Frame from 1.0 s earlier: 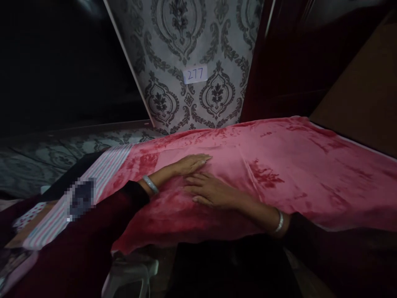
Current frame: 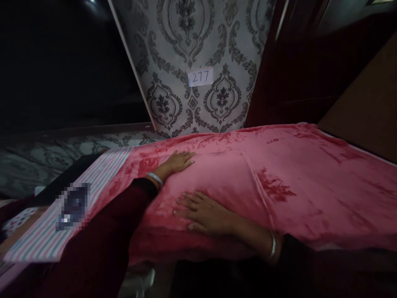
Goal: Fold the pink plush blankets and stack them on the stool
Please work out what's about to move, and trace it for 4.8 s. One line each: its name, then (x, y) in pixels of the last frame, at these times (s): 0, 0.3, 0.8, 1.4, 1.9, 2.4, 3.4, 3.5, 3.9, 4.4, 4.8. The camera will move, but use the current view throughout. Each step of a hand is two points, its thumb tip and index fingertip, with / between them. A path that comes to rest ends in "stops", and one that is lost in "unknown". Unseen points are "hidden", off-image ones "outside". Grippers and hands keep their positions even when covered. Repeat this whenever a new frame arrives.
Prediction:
left hand: (194, 161)/(194, 153) (179, 175)/(182, 163) (155, 205)/(148, 191) (143, 212)/(140, 197) (175, 224)/(177, 205) (173, 225)/(175, 205) (175, 221)/(174, 204) (174, 218)/(174, 203) (214, 233)/(222, 210) (246, 182)/(249, 166) (242, 156)/(239, 151)
right hand: (187, 229)/(173, 212) (185, 227)/(174, 212) (170, 230)/(161, 210) (168, 215)/(159, 206) (167, 182)/(160, 172) (168, 162)/(167, 159) (235, 219)/(227, 198) (237, 219)/(229, 199) (236, 225)/(227, 207) (237, 229)/(230, 208) (235, 230)/(231, 206)

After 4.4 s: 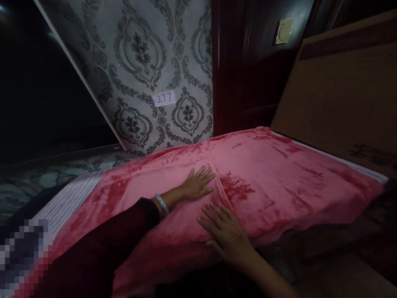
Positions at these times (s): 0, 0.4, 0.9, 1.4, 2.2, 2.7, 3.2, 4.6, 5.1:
left hand: (213, 190)/(216, 175) (210, 166)/(209, 162) (206, 174)/(211, 171) (190, 183)/(194, 172) (186, 177)/(190, 171) (171, 184)/(175, 174) (167, 176)/(169, 170) (122, 221)/(121, 211) (119, 223)/(125, 204)
right hand: (205, 240)/(197, 219) (204, 241)/(197, 218) (197, 228)/(187, 216) (178, 246)/(162, 230) (167, 246)/(156, 227) (155, 254)/(142, 238) (154, 251)/(141, 237) (229, 199)/(230, 187) (213, 190)/(216, 175)

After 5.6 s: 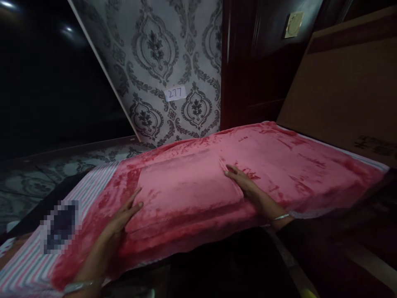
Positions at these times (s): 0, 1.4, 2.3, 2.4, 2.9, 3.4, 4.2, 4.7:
left hand: (140, 197)/(139, 185) (213, 148)/(210, 143) (187, 159)/(190, 158) (187, 159)/(190, 157) (181, 171)/(185, 165) (158, 169)/(160, 166) (158, 208)/(155, 191) (154, 211)/(152, 196)
right hand: (224, 171)/(223, 164) (213, 202)/(206, 189) unknown

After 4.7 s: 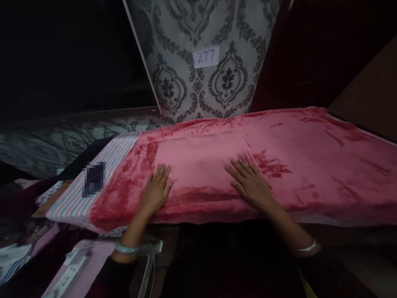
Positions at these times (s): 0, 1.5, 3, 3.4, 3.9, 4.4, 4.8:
left hand: (171, 182)/(170, 168) (204, 200)/(213, 187) (175, 200)/(177, 188) (176, 201)/(176, 192) (173, 200)/(171, 189) (194, 203)/(194, 188) (208, 187)/(210, 171)
right hand: (232, 181)/(226, 167) (251, 189)/(247, 174) (163, 150)/(162, 144) (165, 195)/(155, 189) (180, 175)/(175, 165) (202, 199)/(194, 185) (217, 178)/(213, 166)

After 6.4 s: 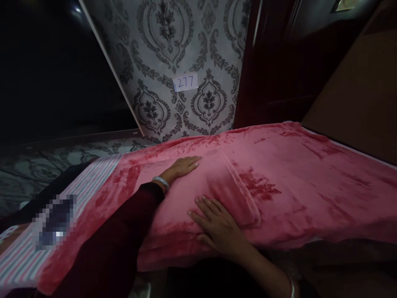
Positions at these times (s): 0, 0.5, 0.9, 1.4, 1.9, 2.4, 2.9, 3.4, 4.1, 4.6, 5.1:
left hand: (198, 164)/(200, 158) (216, 179)/(219, 166) (233, 172)/(236, 162) (228, 154)/(227, 147) (195, 196)/(200, 179) (180, 197)/(186, 181) (153, 180)/(153, 170) (174, 225)/(174, 204) (158, 241)/(158, 225) (157, 243)/(157, 226) (157, 240)/(157, 222)
right hand: (196, 237)/(190, 213) (215, 222)/(209, 206) (222, 226)/(215, 208) (222, 226)/(215, 207) (206, 225)/(195, 212) (194, 234)/(186, 217) (195, 233)/(187, 216) (198, 219)/(191, 201) (145, 209)/(138, 197) (144, 177)/(145, 173) (158, 192)/(154, 179)

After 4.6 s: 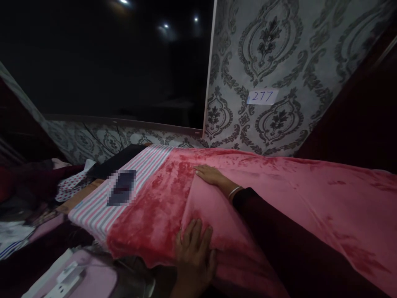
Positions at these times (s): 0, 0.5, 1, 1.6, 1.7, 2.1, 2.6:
left hand: (207, 246)/(210, 228) (207, 242)/(210, 224) (222, 244)/(225, 223) (246, 253)/(253, 235) (248, 246)/(253, 234) (262, 252)/(269, 229) (228, 172)/(226, 166)
right hand: (195, 172)/(193, 168) (212, 193)/(207, 179) (245, 216)/(236, 199) (271, 243)/(264, 219) (279, 235)/(268, 214) (264, 194)/(262, 180) (251, 173)/(249, 165)

